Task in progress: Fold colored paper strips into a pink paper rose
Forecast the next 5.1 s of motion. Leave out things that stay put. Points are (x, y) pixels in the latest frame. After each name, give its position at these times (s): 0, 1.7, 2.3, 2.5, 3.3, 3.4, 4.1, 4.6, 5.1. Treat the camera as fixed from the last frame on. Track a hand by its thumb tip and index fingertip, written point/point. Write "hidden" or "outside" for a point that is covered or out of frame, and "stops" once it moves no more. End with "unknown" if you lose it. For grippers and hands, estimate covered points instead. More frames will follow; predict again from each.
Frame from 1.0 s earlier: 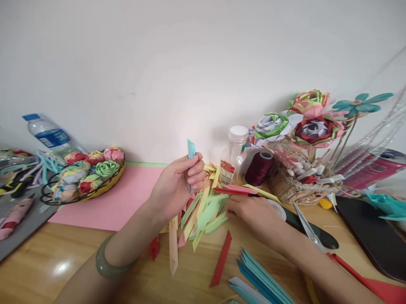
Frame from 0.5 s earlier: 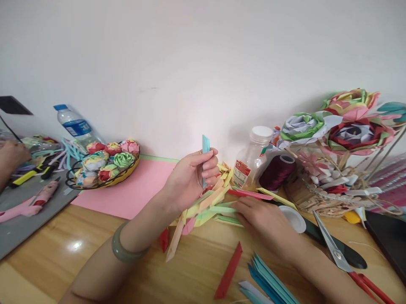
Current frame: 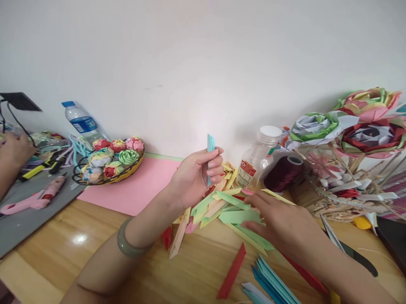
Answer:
stack of light blue folded paper strips: (211, 155) (206, 155) (205, 155) (206, 157) (206, 159) (207, 159) (213, 164) (228, 181) (235, 188)
red folded paper strip: (232, 271) (228, 281) (221, 291) (224, 287) (210, 200) (210, 200) (210, 200) hidden hidden
peach folded paper strip: hidden (239, 216) (239, 216) (239, 216) (231, 212) (231, 214) (241, 201) (264, 187) (262, 192)
red folded paper strip: (308, 277) hidden (290, 264) stops
left hand: (220, 153)/(221, 154) (215, 150)/(214, 151) (215, 151)/(213, 150) (215, 152)/(214, 151) (216, 154)/(216, 153) (216, 155)/(217, 154) (221, 161)/(222, 159) (235, 171)/(241, 176) (239, 180)/(246, 184)
right hand: (249, 218)/(245, 203) (237, 257)/(227, 271) (234, 294)/outside (235, 274)/(228, 292) (246, 213)/(241, 217) (244, 214)/(242, 219) (251, 203)/(250, 211) (267, 191)/(262, 205) (268, 195)/(259, 193)

